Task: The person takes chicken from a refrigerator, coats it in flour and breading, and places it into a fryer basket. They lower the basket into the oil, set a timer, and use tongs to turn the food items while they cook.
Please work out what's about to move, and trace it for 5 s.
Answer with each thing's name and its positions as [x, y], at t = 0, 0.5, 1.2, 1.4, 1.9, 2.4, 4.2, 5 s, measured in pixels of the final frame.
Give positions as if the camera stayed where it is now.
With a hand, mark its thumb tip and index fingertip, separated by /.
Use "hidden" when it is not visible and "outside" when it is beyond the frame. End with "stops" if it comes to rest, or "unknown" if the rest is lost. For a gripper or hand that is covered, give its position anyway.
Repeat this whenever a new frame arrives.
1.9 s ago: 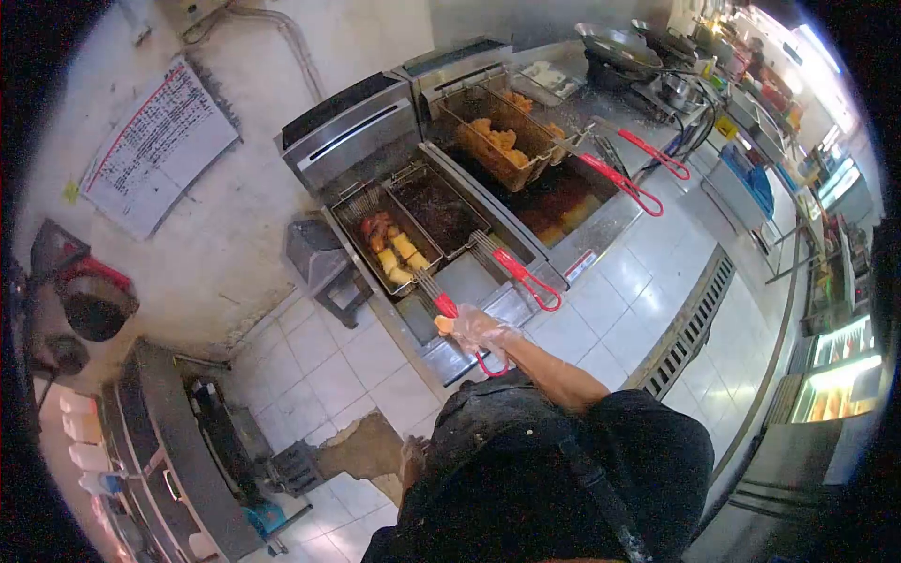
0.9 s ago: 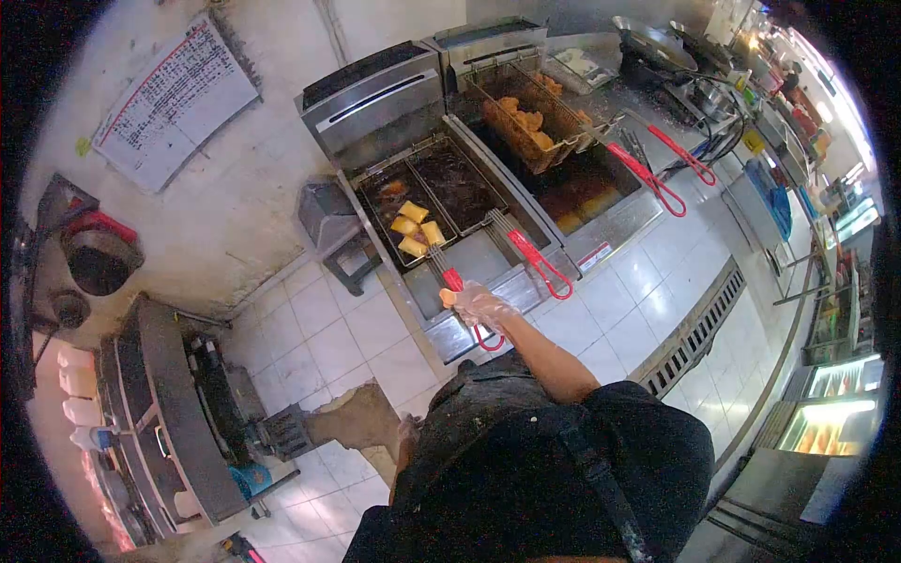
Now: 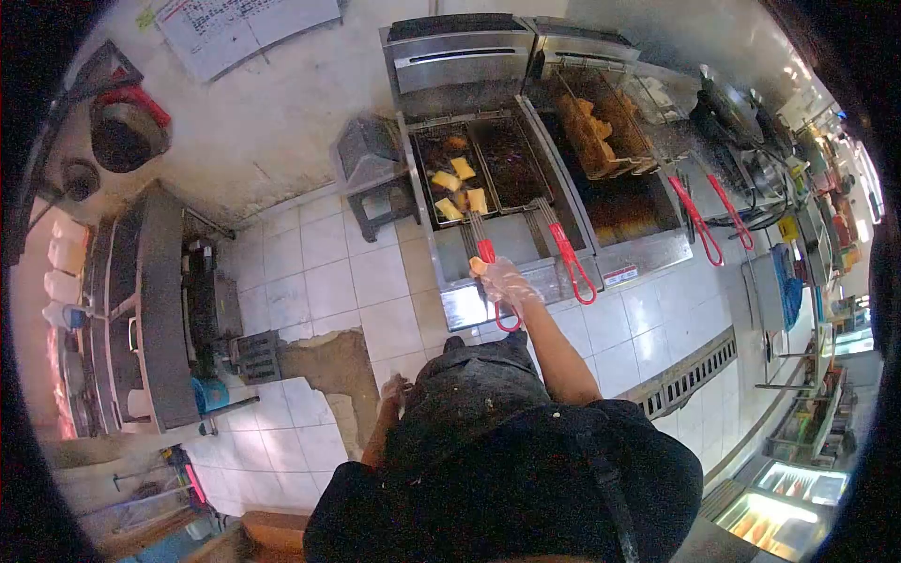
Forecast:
red-handled fryer basket with yellow food pieces: [453, 175] [455, 173] [458, 166] [460, 166] [458, 165] [457, 169] [456, 140] [456, 140]
left hand: [401, 372]/[409, 377] [393, 367]/[407, 373] [397, 370]/[407, 378] [395, 370]/[407, 376] [397, 371]/[407, 374] [398, 369]/[411, 376] [451, 356]/[454, 362] [606, 339]/[602, 346]
right hand: [477, 263]/[482, 277] [486, 270]/[486, 284] [487, 297]/[496, 304] [487, 296]/[495, 303] [486, 294]/[498, 301] [486, 280]/[496, 287] [601, 378]/[595, 387] [657, 426]/[648, 429]

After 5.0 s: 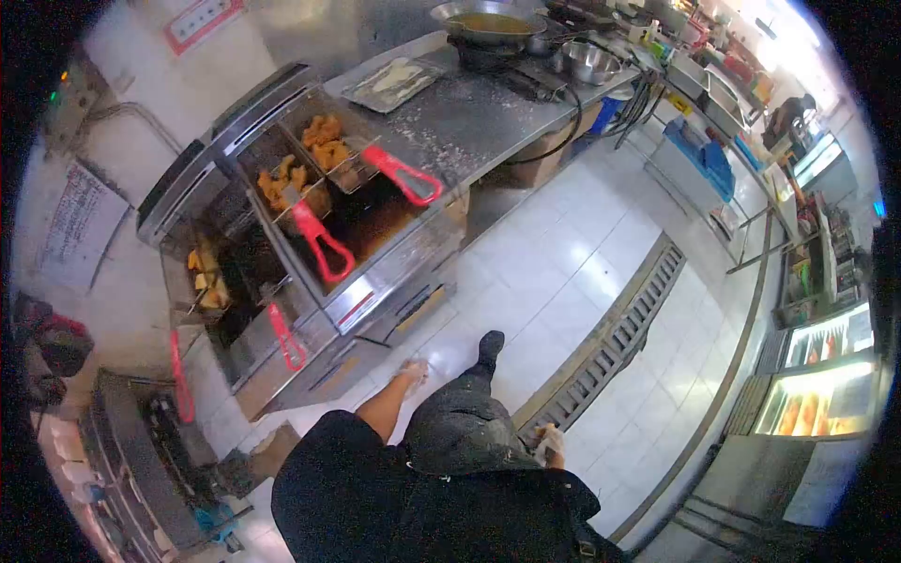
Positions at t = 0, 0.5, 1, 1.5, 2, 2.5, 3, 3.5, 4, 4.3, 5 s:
left hand: [431, 362]/[432, 369] [513, 299]/[512, 304] [529, 247]/[535, 253] [582, 200]/[581, 202] [600, 189]/[603, 188] [687, 184]/[684, 184] [712, 172]/[706, 172] [674, 168]/[671, 172] [674, 150]/[673, 158] [726, 137]/[728, 152] [722, 126]/[731, 138]
right hand: [552, 422]/[543, 428] [625, 363]/[614, 370] [627, 340]/[625, 344] [655, 227]/[657, 229] [670, 289]/[667, 291] [715, 124]/[715, 120] [698, 95]/[696, 93] [722, 181]/[719, 178] [721, 229]/[719, 234] [737, 153]/[731, 154] [731, 142]/[725, 143]

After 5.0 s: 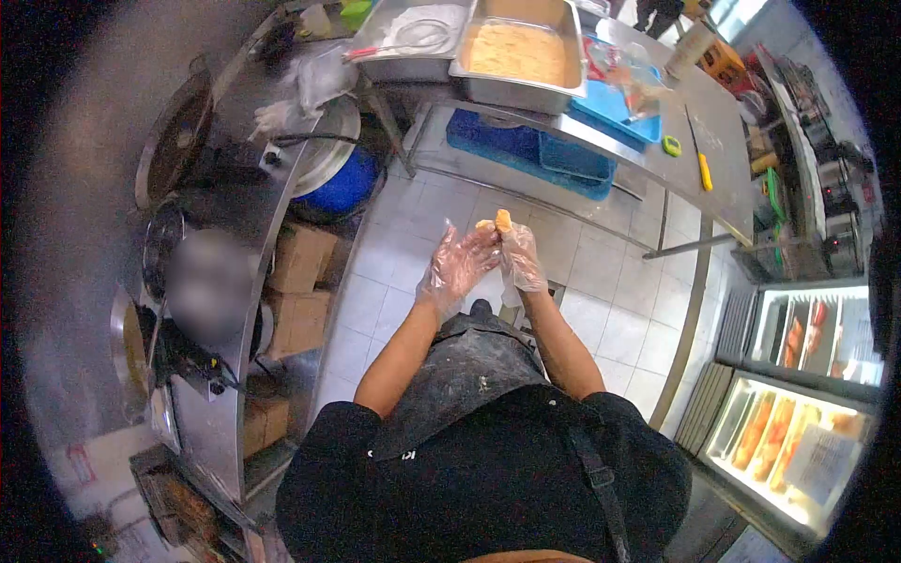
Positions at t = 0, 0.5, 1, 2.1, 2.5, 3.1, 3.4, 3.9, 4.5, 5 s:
left hand: [450, 223]/[494, 229] [430, 256]/[444, 256] [356, 356]/[372, 347] [316, 507]/[321, 509] [339, 544]/[346, 543] outside outside outside outside outside
right hand: [504, 226]/[493, 229] [451, 239]/[443, 239] [379, 284]/[345, 300] [312, 497]/[316, 493] [345, 537]/[344, 532] outside outside [362, 513]/[365, 510] outside outside

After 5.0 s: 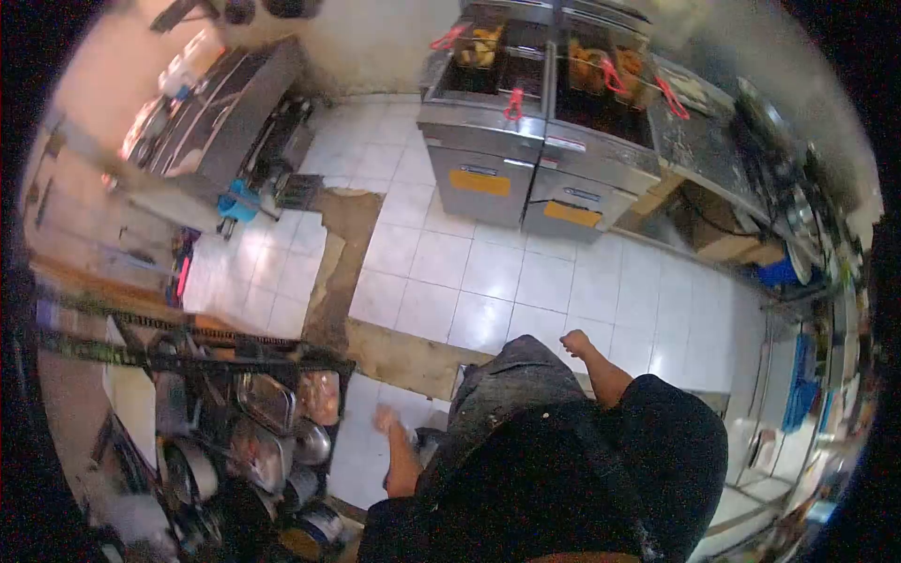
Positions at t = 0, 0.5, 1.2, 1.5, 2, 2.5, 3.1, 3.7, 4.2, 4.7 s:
left hand: [393, 413]/[389, 413] [434, 296]/[427, 296] [459, 251]/[463, 257] [465, 230]/[469, 237] [475, 213]/[476, 218] [467, 213]/[473, 217] [468, 212]/[472, 215] [466, 215]/[470, 219] [481, 209]/[485, 217] [504, 208]/[507, 215]
right hand: [564, 342]/[566, 345] [589, 345]/[588, 352] [579, 289]/[577, 287] [611, 175]/[615, 169] [615, 87]/[627, 61] [608, 94]/[618, 69] [603, 88]/[616, 62] [630, 83]/[645, 63] [667, 112]/[677, 98] [675, 121]/[680, 112]

